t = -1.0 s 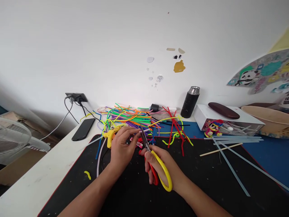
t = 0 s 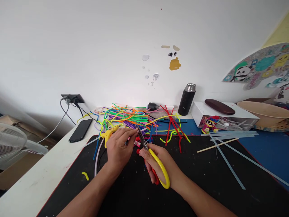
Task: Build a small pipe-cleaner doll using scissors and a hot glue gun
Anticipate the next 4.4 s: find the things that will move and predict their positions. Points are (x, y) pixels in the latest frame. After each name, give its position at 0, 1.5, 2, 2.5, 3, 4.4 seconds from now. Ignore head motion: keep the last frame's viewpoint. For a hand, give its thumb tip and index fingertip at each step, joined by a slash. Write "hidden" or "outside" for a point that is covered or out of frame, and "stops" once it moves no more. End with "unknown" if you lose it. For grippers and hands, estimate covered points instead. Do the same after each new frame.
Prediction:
scissors with red and yellow handles: (151, 157) (152, 158) (152, 159) (153, 157) (160, 148) (177, 178)
tiny pink pipe-cleaner piece: (138, 130) (139, 131) (140, 133) (140, 133) (136, 129) (142, 135)
left hand: (136, 132)/(139, 131) (138, 134)/(142, 132) (139, 135)/(142, 133) (139, 134)/(141, 133) (137, 130)/(137, 130) (141, 135)/(142, 139)
right hand: (137, 151)/(144, 160) (140, 150)/(143, 158) (140, 153)/(142, 158) (142, 150)/(145, 157) (150, 139)/(155, 150) (144, 133)/(144, 136)

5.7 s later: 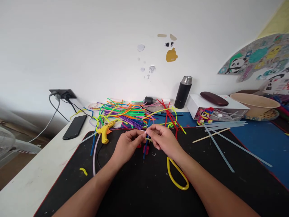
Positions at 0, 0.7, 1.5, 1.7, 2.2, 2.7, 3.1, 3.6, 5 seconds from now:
left hand: (148, 134)/(147, 139) (147, 132)/(145, 138) (145, 135)/(144, 133) (145, 134)/(144, 133) (145, 136)/(146, 133) (145, 136)/(144, 135) (147, 136)/(145, 135) (145, 136)/(145, 135) (137, 161)/(140, 160)
right hand: (146, 129)/(147, 133) (145, 129)/(146, 133) (146, 129)/(145, 135) (144, 131)/(145, 135) (145, 132)/(146, 136) (146, 132)/(147, 137) (146, 133)/(147, 138) (144, 132)/(147, 137) (150, 126)/(153, 130)

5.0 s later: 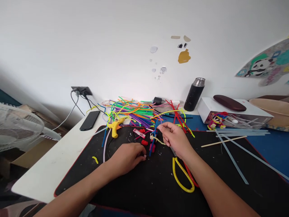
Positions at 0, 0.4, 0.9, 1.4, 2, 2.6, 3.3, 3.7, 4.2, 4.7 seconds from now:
long pale pink pipe cleaner: (105, 148) (105, 148) (104, 149) (105, 147) (81, 150) (135, 157) (125, 158) (139, 132) (115, 154) (107, 147)
short blue pipe cleaner: (153, 141) (153, 141) (153, 141) (152, 140) (152, 142) (151, 143) (151, 143) (151, 143) (150, 140) (145, 142)
short cream pipe cleaner: (158, 140) (158, 140) (156, 138) (164, 122) hidden hidden hidden hidden hidden hidden
left hand: (143, 157)/(145, 156) (123, 134)/(123, 136) (110, 135)/(106, 138) (109, 137)/(105, 141) (90, 134)/(84, 139) (142, 151)/(139, 153) (153, 146)/(153, 144) (141, 136)/(139, 142) (145, 156)/(145, 152) (138, 147)/(138, 143)
right hand: (158, 125)/(160, 129) (157, 127)/(158, 131) (159, 140)/(158, 139) (165, 126)/(165, 126) (158, 129)/(156, 130) (161, 121)/(157, 128) (153, 129)/(152, 139) (159, 122)/(155, 132) (153, 129)/(151, 136) (151, 131)/(151, 138)

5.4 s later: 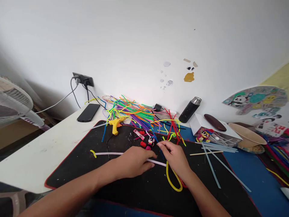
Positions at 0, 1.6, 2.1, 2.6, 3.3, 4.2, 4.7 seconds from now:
scissors with red and yellow handles: (173, 173) (174, 167) (179, 176) (186, 188) (166, 133) (159, 150) (161, 150)
long pale pink pipe cleaner: (129, 154) hidden hidden (160, 195) (130, 127) (119, 135) (119, 134)
short blue pipe cleaner: (158, 142) (159, 134) stops
right hand: (159, 143)/(156, 147) (172, 172)/(173, 163) unknown

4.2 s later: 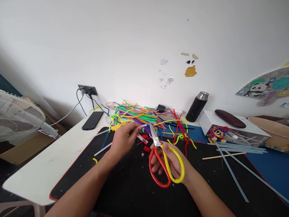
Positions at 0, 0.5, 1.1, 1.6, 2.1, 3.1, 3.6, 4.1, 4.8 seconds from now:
scissors with red and yellow handles: (162, 156) (163, 156) (162, 158) (162, 158) (162, 158) (157, 165) (165, 157) (160, 160) (163, 157)
long pale pink pipe cleaner: (117, 140) (118, 140) (118, 141) (117, 142) (118, 141) (141, 134) (147, 130) (103, 131) (145, 124)
left hand: (142, 126)/(142, 131) (142, 126)/(142, 128) (143, 129)/(143, 133) (142, 127)/(142, 133) (143, 127)/(143, 134) (148, 129)/(148, 132) (149, 135)/(145, 143) (142, 142)/(137, 148) (149, 125)/(144, 129)
right hand: (163, 141)/(152, 149) (165, 141)/(150, 148) (150, 151)/(150, 155) (147, 153)/(150, 156) (148, 153)/(151, 157) (149, 161)/(151, 166) (152, 151)/(152, 157) (150, 153)/(150, 157) (153, 152)/(151, 158)

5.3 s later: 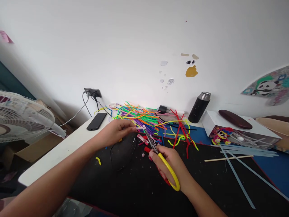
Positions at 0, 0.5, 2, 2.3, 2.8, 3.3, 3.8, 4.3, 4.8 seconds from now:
long pale pink pipe cleaner: (136, 128) (113, 129) (137, 128) (141, 129) (140, 127) (143, 125) (139, 128) (141, 131) (143, 136)
left hand: (137, 129)/(135, 133) (145, 128)/(146, 123) (139, 125)/(137, 129) (141, 124)/(138, 128) (140, 127)/(140, 131) (146, 122)/(142, 127) (139, 128)/(138, 132) (140, 128)/(139, 131) (146, 131)/(144, 134)

